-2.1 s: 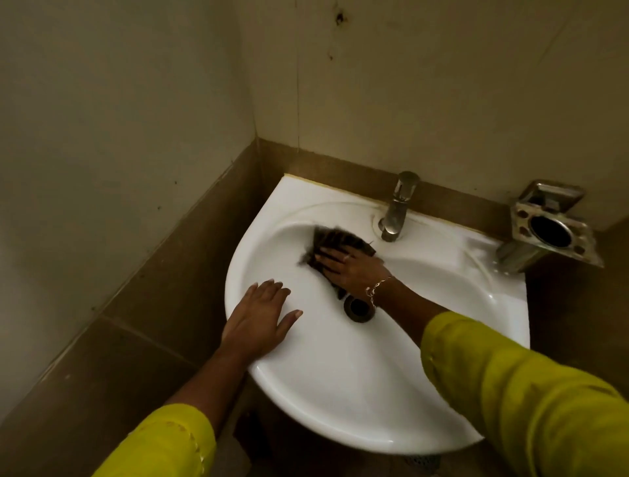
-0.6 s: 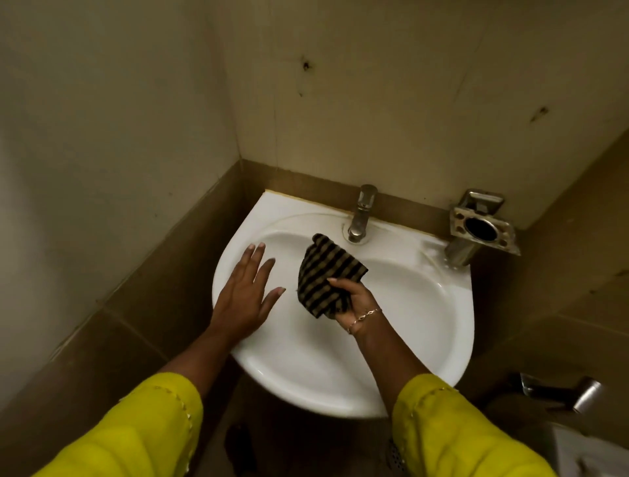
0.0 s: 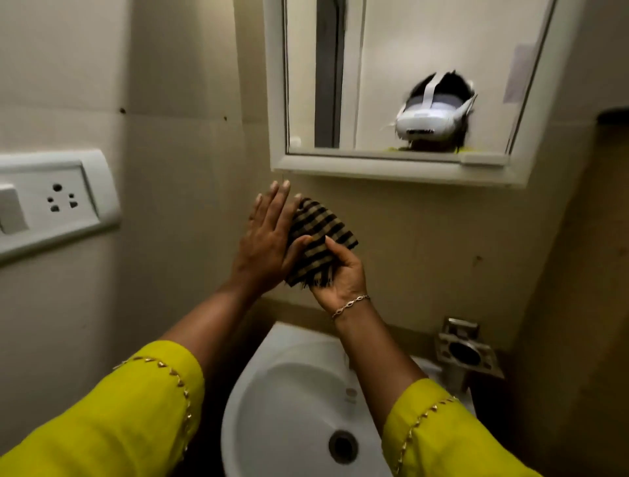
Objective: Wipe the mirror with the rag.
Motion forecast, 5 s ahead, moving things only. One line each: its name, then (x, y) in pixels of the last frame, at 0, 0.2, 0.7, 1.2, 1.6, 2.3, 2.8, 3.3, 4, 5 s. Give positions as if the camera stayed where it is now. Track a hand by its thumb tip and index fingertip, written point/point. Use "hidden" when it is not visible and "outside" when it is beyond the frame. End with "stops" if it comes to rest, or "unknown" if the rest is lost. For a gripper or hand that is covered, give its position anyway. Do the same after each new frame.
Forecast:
black and beige checkered rag: (317, 241) (328, 168) outside outside outside outside outside outside outside outside
left hand: (310, 226)/(295, 193) (314, 145)/(296, 113) outside outside outside outside outside outside outside outside
right hand: (321, 240)/(308, 227) (335, 165)/(320, 152) outside outside outside outside outside outside outside outside

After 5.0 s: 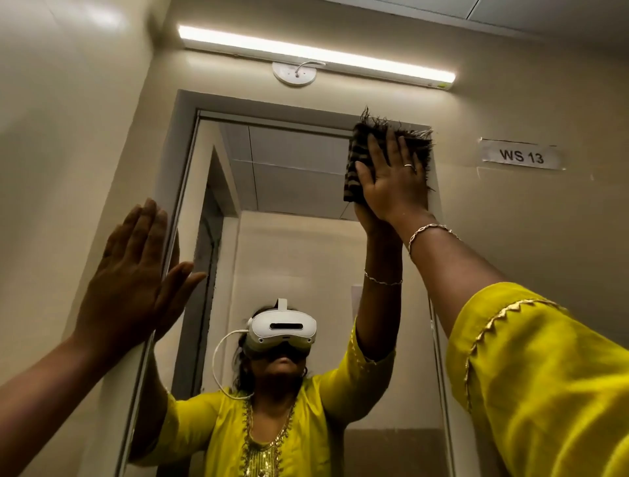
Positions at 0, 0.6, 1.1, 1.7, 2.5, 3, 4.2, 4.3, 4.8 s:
black and beige checkered rag: (388, 163) (351, 171) (236, 166) (265, 177) (398, 192) (353, 203) (264, 212) (283, 215) (382, 223)
left hand: (199, 260)/(164, 212) (194, 257)/(160, 210) (190, 258)/(159, 211) (194, 263)/(160, 209) (197, 264)/(157, 210) (204, 265)/(168, 213) (198, 271)/(160, 215) (198, 275)/(160, 219) (203, 282)/(163, 223)
right hand: (361, 162)/(372, 132) (318, 166)/(338, 137) (194, 163)/(214, 127) (232, 182)/(240, 143) (371, 194)/(381, 160) (318, 202)/(339, 169) (226, 222)/(232, 180) (247, 224)/(254, 181) (352, 226)/(359, 190)

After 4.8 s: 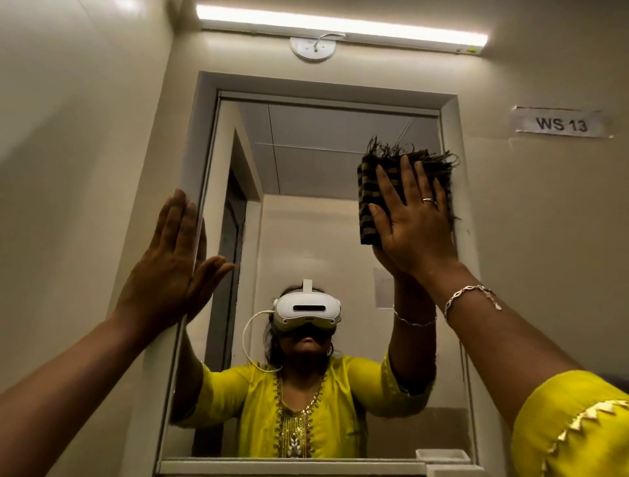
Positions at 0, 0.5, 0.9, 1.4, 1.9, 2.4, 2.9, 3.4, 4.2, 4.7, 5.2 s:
black and beige checkered rag: (405, 199) (409, 206) (283, 218) (242, 215) (324, 234) (422, 241) (407, 252) (265, 261) (272, 271) (367, 281) (430, 281)
left hand: (231, 257)/(191, 203) (230, 260)/(192, 206) (225, 256)/(190, 204) (207, 253)/(185, 203) (226, 258)/(190, 210) (225, 258)/(189, 211) (231, 268)/(188, 215) (200, 259)/(188, 216) (209, 263)/(188, 218) (224, 266)/(188, 219) (220, 268)/(186, 217)
right hand: (374, 202)/(381, 166) (370, 206)/(391, 173) (240, 222)/(264, 188) (200, 231)/(212, 189) (289, 243)/(298, 203) (392, 250)/(399, 209) (369, 250)/(390, 215) (221, 265)/(247, 226) (232, 282)/(247, 237) (335, 290)/(343, 248) (397, 287)/(407, 247)

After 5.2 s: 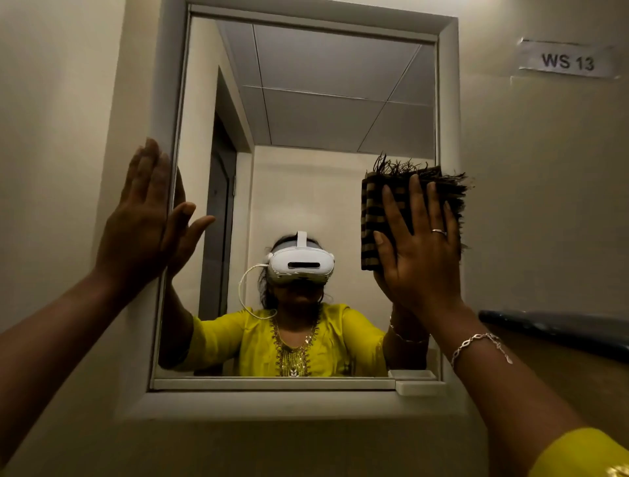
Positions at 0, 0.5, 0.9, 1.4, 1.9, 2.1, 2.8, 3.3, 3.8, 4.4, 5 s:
black and beige checkered rag: (412, 219) (393, 233) (280, 245) (217, 242) (265, 258) (293, 260) (406, 262) (376, 281) (248, 283) (214, 296) (355, 305)
left hand: (201, 205)/(161, 151) (206, 216)/(161, 163) (194, 214)/(161, 166) (166, 204)/(162, 166) (188, 216)/(163, 173) (194, 229)/(154, 176) (208, 248)/(169, 202) (204, 248)/(157, 197) (178, 267)/(158, 223) (174, 273)/(156, 224) (202, 295)/(159, 240)
right hand: (379, 225)/(391, 186) (357, 237)/(380, 199) (237, 252)/(260, 208) (170, 253)/(187, 206) (228, 270)/(238, 223) (260, 272)/(268, 227) (375, 269)/(385, 227) (339, 285)/(363, 246) (202, 293)/(227, 246) (175, 320)/(177, 269) (325, 319)/(327, 270)

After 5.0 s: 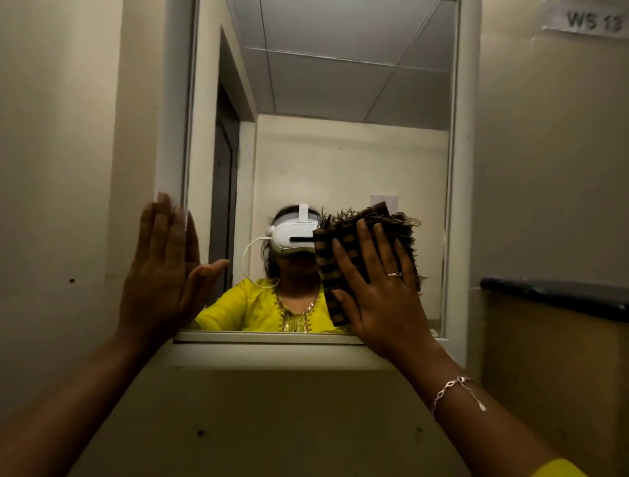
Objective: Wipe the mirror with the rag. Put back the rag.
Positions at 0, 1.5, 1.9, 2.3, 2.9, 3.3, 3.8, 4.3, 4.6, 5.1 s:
black and beige checkered rag: (367, 268) (355, 293) (263, 287) (230, 306) (299, 337) (357, 339) (358, 346) (371, 373) (408, 385) (586, 307)
left hand: (222, 256)/(179, 203) (218, 269)/(170, 221) (187, 302)/(165, 255) (184, 306)/(153, 257) (194, 301)/(157, 258) (207, 300)/(167, 259) (343, 355)/(324, 291) (370, 342)/(347, 329) (430, 340)/(396, 332) (571, 258)/(551, 254)
right hand: (338, 280)/(340, 235) (319, 310)/(321, 263) (233, 314)/(225, 267) (202, 356)/(178, 313) (298, 367)/(264, 352) (365, 372)/(320, 353) (367, 351)/(334, 329) (387, 342)/(351, 323) (441, 369)/(401, 340) (628, 267)/(607, 269)

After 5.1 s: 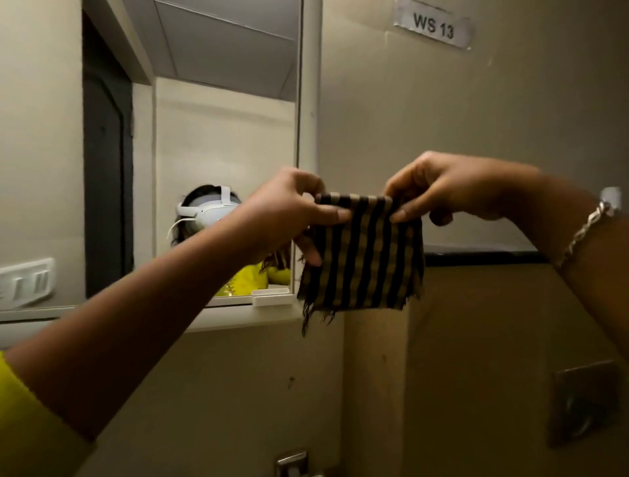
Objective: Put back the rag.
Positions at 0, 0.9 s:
black and beige checkered rag: (362, 253) (420, 236)
left hand: (347, 214)/(332, 211) (406, 228)/(407, 226)
right hand: (394, 222)/(380, 223) (447, 230)/(431, 226)

